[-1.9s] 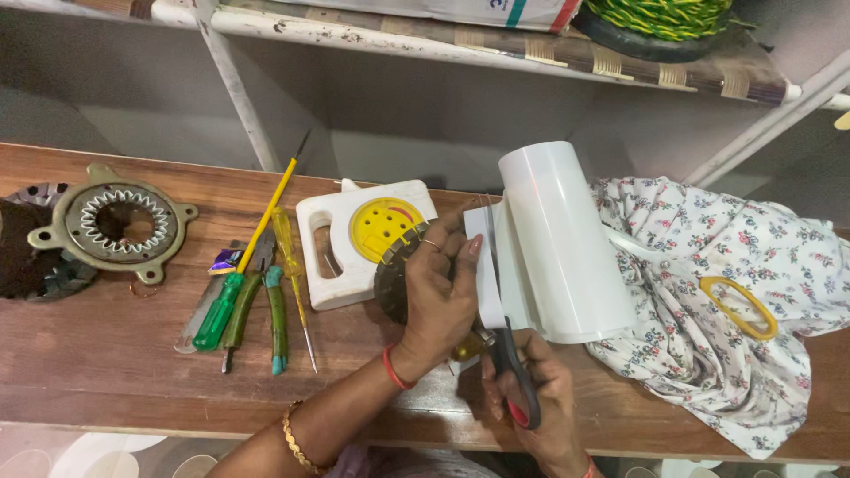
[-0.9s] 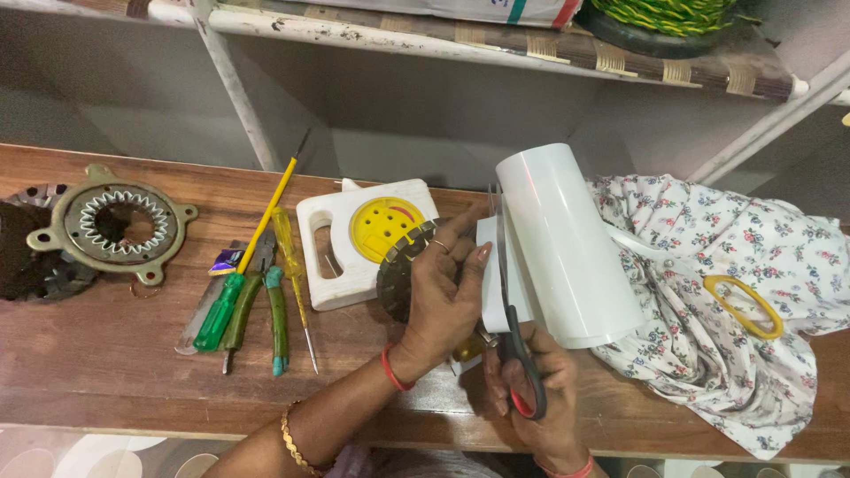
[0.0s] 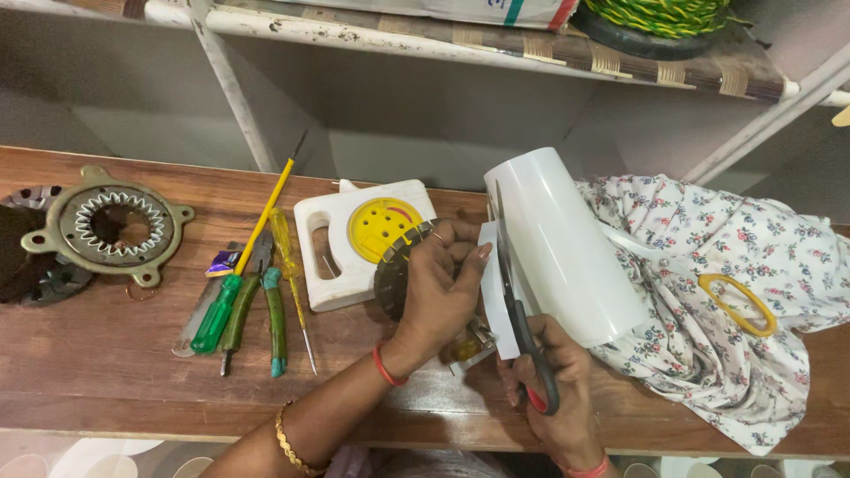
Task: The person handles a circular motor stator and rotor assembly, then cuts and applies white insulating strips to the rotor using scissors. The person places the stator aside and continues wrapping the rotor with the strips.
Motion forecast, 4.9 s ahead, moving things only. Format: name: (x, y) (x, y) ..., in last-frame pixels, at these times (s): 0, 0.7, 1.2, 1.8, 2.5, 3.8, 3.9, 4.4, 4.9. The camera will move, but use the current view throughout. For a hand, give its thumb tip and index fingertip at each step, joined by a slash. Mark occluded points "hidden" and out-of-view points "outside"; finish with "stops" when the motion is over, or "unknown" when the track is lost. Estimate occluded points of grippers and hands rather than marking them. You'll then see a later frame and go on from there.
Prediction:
black and red scissors: (515, 308) (510, 296) (515, 293) (513, 293) (515, 296) (646, 287) (636, 286) (717, 321) (717, 321)
roll of white insulating sheet: (563, 248) (565, 253) (564, 252) (572, 261) (581, 272) (547, 247) (547, 247) (554, 238) (569, 233)
white insulating strip: (495, 291) (500, 292) (505, 298) (498, 310) (501, 305) (489, 274) (488, 275) (482, 273) (491, 258)
left hand: (489, 248)/(489, 238) (493, 254)/(492, 251) (501, 257)/(503, 257) (498, 243)/(482, 269) (493, 241)/(495, 275) (493, 252)/(501, 230) (495, 247)/(501, 240) (478, 234)/(469, 229) (487, 261)/(477, 211)
right hand: (519, 357)/(510, 337) (526, 345)/(510, 333) (533, 346)/(503, 317) (548, 347)/(506, 324) (527, 348)/(500, 326) (647, 328)/(678, 311) (640, 327)/(677, 303) (563, 289)/(570, 225) (533, 293)/(545, 251)

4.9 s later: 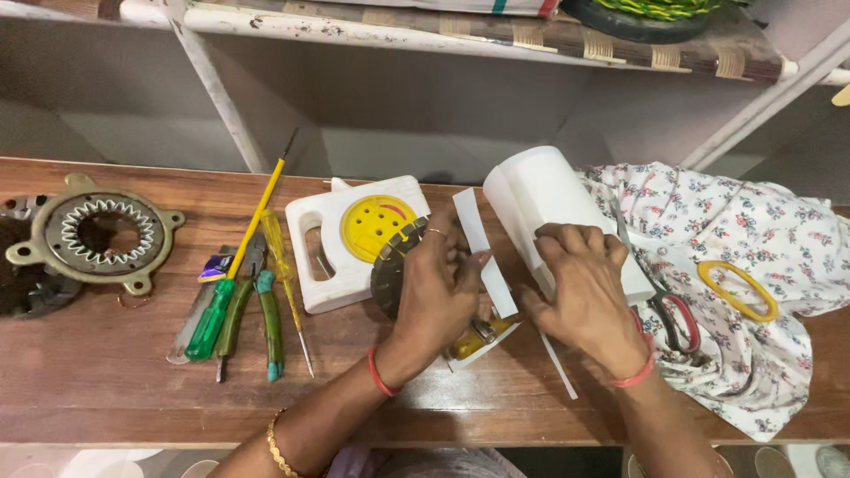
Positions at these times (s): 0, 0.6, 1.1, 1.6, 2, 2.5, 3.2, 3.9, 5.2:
roll of white insulating sheet: (560, 226) (584, 222) (656, 256) (629, 254) (633, 244) (616, 236) (602, 238) stops
white insulating strip: (483, 254) (520, 251) (507, 239) (497, 225) (511, 230) (506, 226) (500, 229) (495, 230) (493, 224)
left hand: (479, 257)/(468, 207) (520, 244)/(516, 255) (509, 228)/(493, 198) (497, 219)/(502, 218) (512, 223)/(513, 229) (506, 217)/(507, 230) (500, 218)/(501, 233) (497, 221)/(498, 239) (492, 219)/(494, 243)
right hand: (526, 288)/(537, 245) (535, 288)/(533, 274) (525, 275)/(539, 254) (514, 299)/(521, 308) (529, 293)/(541, 283) (524, 298)/(535, 284) (516, 300)/(524, 287) (507, 305)/(518, 289) (512, 298)/(523, 276)

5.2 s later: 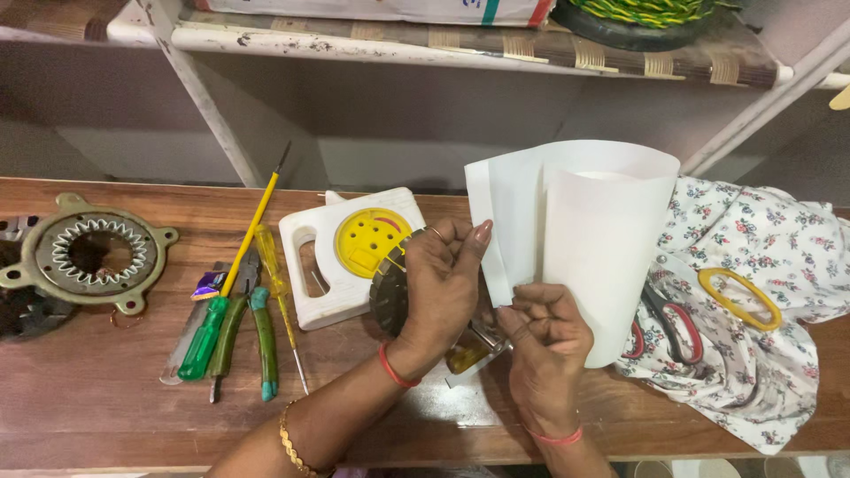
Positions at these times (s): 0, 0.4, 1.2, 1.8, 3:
black and red scissors: (656, 308) (647, 292) (666, 307) (557, 390) (514, 341)
white insulating strip: (486, 235) (484, 235) (471, 220) (469, 215) (478, 231)
left hand: (485, 231)/(487, 254) (486, 231)/(488, 249) (471, 209)/(479, 223) (469, 205)/(473, 215) (479, 222)/(486, 235)
right hand: (507, 310)/(518, 288) (647, 300)/(668, 285) (667, 324)/(678, 284) (625, 448)/(567, 413) (530, 384)/(512, 355)

